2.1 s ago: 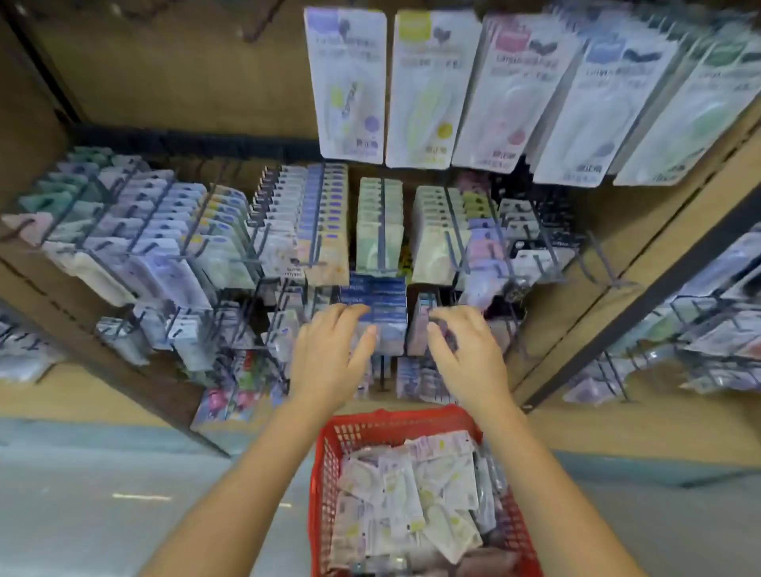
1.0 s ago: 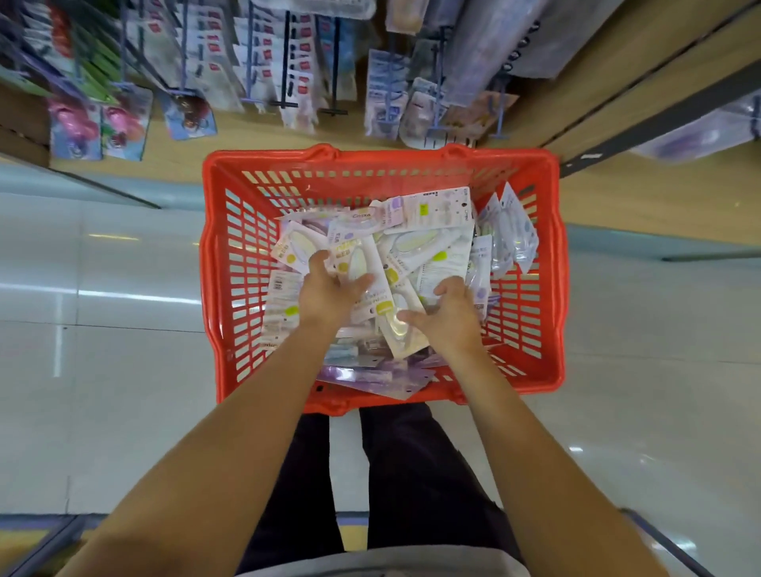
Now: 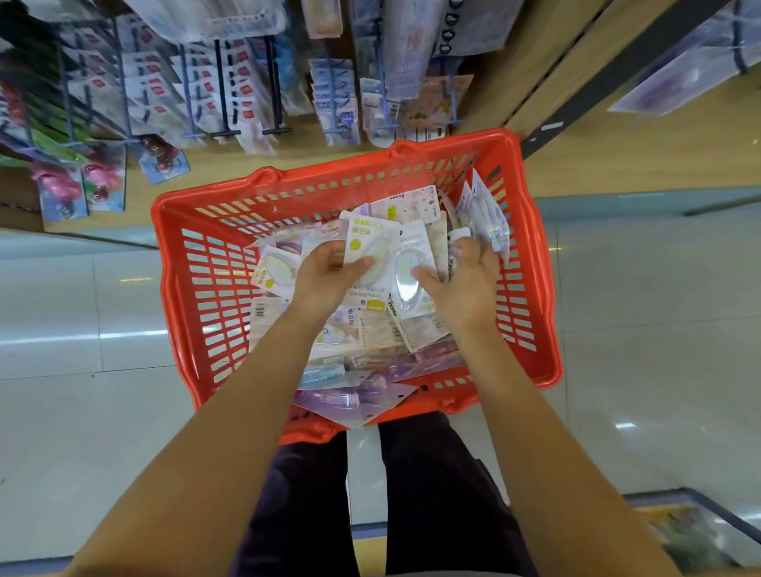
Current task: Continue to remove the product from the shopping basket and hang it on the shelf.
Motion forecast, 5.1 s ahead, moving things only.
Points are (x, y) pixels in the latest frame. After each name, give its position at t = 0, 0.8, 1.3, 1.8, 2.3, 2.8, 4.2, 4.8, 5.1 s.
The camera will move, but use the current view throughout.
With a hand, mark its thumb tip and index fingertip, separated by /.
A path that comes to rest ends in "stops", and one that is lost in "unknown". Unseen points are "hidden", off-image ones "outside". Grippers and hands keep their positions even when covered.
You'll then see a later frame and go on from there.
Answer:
yellow Campus correction tape pack: (413, 271) (426, 281) (409, 282) (429, 288) (450, 303) (462, 305) hidden hidden hidden
yellow Campus correction tape pack: (370, 256) (390, 257) (378, 249) (383, 273) (382, 275) (77, 347) hidden hidden hidden
left hand: (368, 259)/(357, 254) (393, 255)/(330, 202) (392, 260)/(366, 237) (390, 283)/(364, 278) (411, 285)/(365, 242) (278, 255)/(248, 170) unknown
right hand: (414, 270)/(454, 247) (414, 277)/(452, 258) (396, 274)/(418, 255) (410, 286)/(420, 255) (429, 294)/(433, 247) (414, 277)/(438, 173) unknown

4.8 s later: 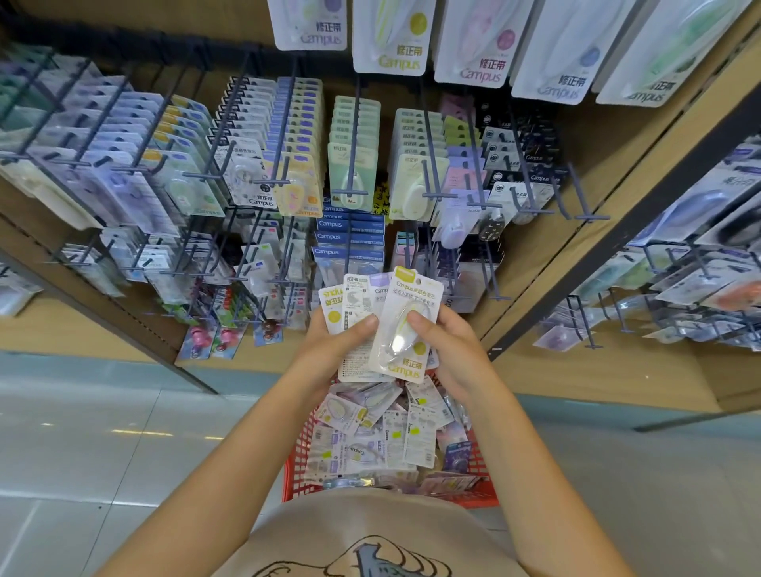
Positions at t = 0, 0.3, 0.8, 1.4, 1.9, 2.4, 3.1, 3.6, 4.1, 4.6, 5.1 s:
yellow Campus correction tape pack: (405, 325) (394, 316) (400, 288) (438, 183) (456, 46) outside outside stops
lilac Campus correction tape pack: (378, 292) (356, 297) (350, 287) (356, 213) (326, 82) (282, 68) (356, 73) outside outside outside outside
lilac Campus correction tape pack: (359, 324) hidden hidden hidden hidden hidden hidden (228, 94) (195, 73) (199, 86) (205, 87)
left hand: (378, 325)/(363, 302) (383, 316)/(350, 290) (369, 281)/(340, 257) (374, 191)/(344, 164) (346, 33)/(304, 27) (293, 46)/(255, 7) (376, 18)/(338, 24) (237, 36)/(203, 39) (196, 14)/(169, 13) (199, 31)/(174, 30) (214, 37)/(181, 13)
right hand: (409, 318)/(404, 306) (397, 309)/(395, 298) (400, 276)/(404, 262) (439, 160)/(436, 144) (469, 41)/(455, 39) outside (358, 99)/(383, 65) (367, 27)/(375, 8) outside outside (336, 35)/(368, 61)

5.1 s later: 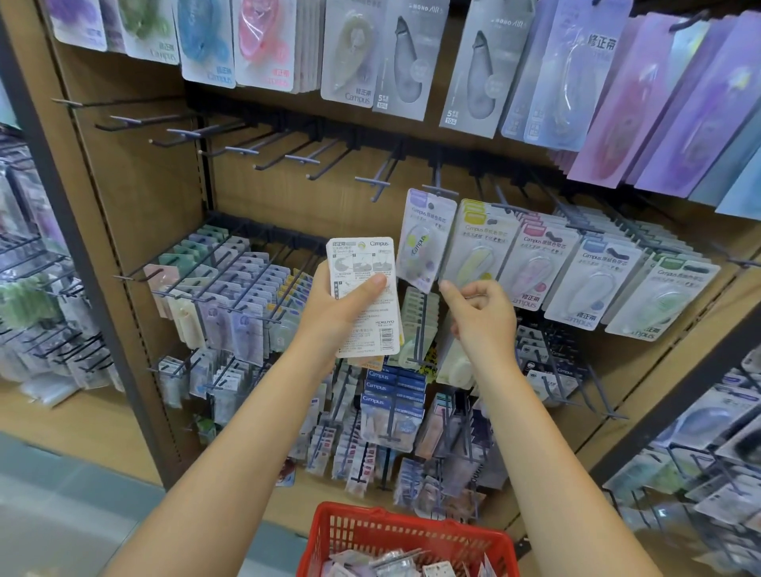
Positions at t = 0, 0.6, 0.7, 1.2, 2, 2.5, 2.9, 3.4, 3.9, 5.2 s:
lilac Campus correction tape pack: (364, 296) (460, 307) (481, 302) (475, 320) (503, 312) (435, 249) (430, 252) (431, 247) (428, 252) (434, 229)
yellow Campus correction tape pack: hidden hidden hidden (522, 368) (519, 368) (379, 344) (365, 349) (360, 347) (355, 348) (620, 357)
yellow Campus correction tape pack: hidden hidden (427, 302) (434, 307) (428, 300) (356, 292) (364, 299) (363, 299) (360, 296) (432, 306)
left hand: (382, 277)/(361, 259) (468, 303)/(443, 274) (467, 306)/(444, 281) (474, 297)/(455, 283) (455, 297)/(445, 284) (353, 270)/(365, 273) (371, 284)/(369, 272) (371, 284)/(365, 273) (366, 282)/(361, 270) (444, 292)/(436, 282)
right hand: (443, 279)/(456, 292) (470, 311)/(472, 314) (483, 309)/(487, 313) (474, 308)/(477, 288) (504, 314)/(505, 312) (437, 252)/(443, 249) (434, 252)/(441, 252) (435, 248)/(442, 250) (433, 252)/(438, 255) (539, 317)/(538, 322)

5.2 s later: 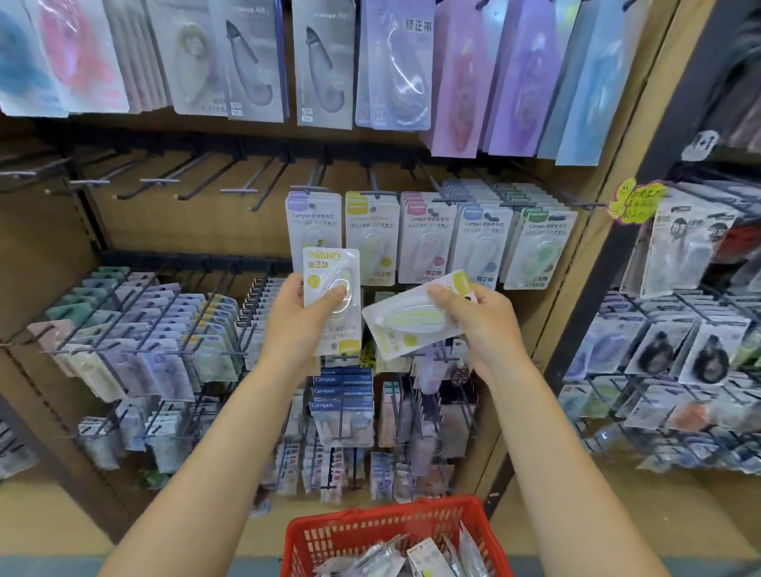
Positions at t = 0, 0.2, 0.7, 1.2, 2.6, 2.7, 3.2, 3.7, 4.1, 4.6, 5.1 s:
yellow Campus correction tape pack: (420, 315) (424, 335) (403, 338) (392, 323) (356, 247) (365, 215) (365, 215) (365, 215) hidden hidden hidden
yellow Campus correction tape pack: (332, 301) (356, 303) (355, 292) (343, 293) (312, 290) (311, 285) (377, 282) (371, 263) (374, 255) (372, 252) (365, 241)
left hand: (339, 286)/(332, 277) (367, 289)/(362, 276) (383, 316)/(360, 272) (388, 317)/(349, 266) (325, 290)/(316, 265) (319, 285)/(310, 260) (351, 272)/(329, 252) (373, 270)/(363, 256) (378, 260)/(364, 249) (369, 258)/(338, 267) (354, 244)/(341, 203)
right hand: (429, 289)/(430, 294) (413, 295)/(417, 303) (384, 294)/(399, 294) (378, 268)/(389, 275) (371, 243)/(391, 241) (383, 243)/(411, 239) (394, 275)/(405, 264) (383, 238)/(389, 233) (393, 211)/(388, 219) (394, 216)/(397, 220) (369, 238)/(384, 198)

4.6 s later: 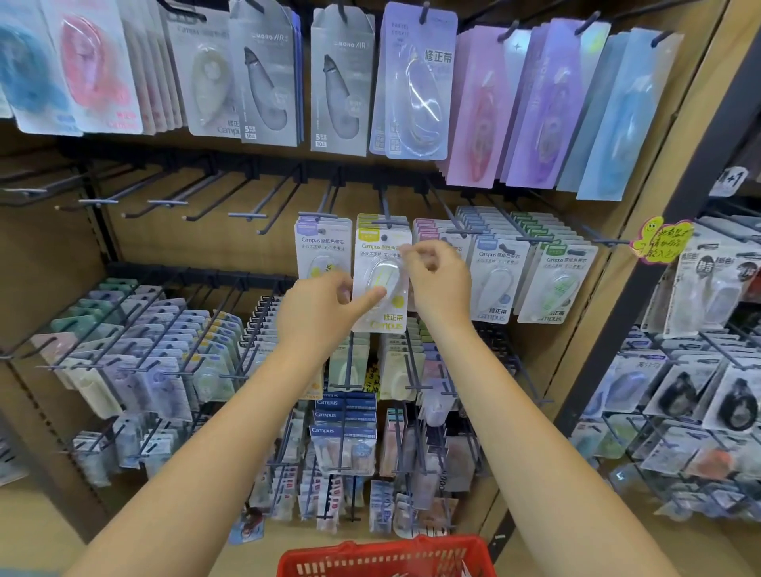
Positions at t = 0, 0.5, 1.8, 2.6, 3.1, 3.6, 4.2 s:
yellow Campus correction tape pack: (382, 280) (376, 265) stops
left hand: (379, 286)/(346, 293) (364, 271)/(352, 228) outside outside outside outside outside
right hand: (406, 244)/(409, 248) (379, 265)/(396, 225) outside outside outside outside outside

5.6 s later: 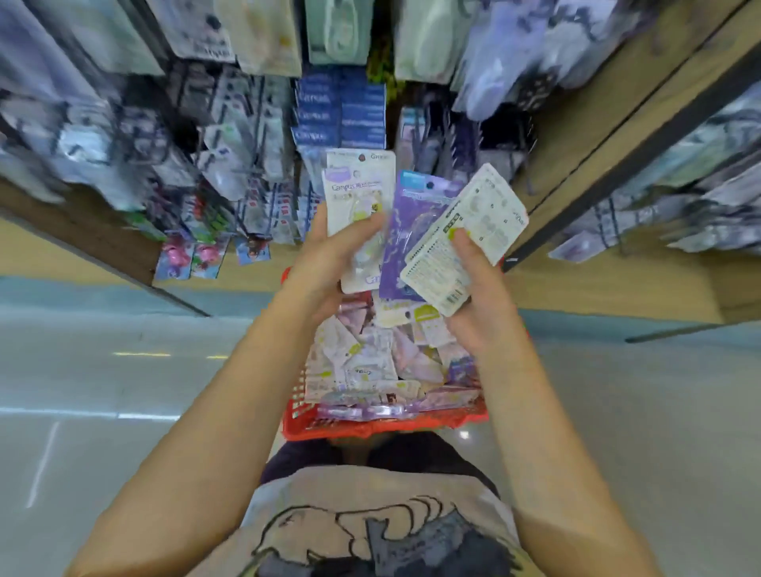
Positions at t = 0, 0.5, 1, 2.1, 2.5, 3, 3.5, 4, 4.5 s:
lilac Campus correction tape pack: (465, 239) (575, 63) outside outside outside hidden outside outside outside
bunch of purple and white correction tape packs: (383, 228) (402, 74) outside outside outside outside hidden outside outside
left hand: (380, 225)/(369, 202) (408, 58)/(396, 20) outside outside outside outside unknown
right hand: (450, 235)/(439, 220) (573, 20)/(516, 17) outside unknown

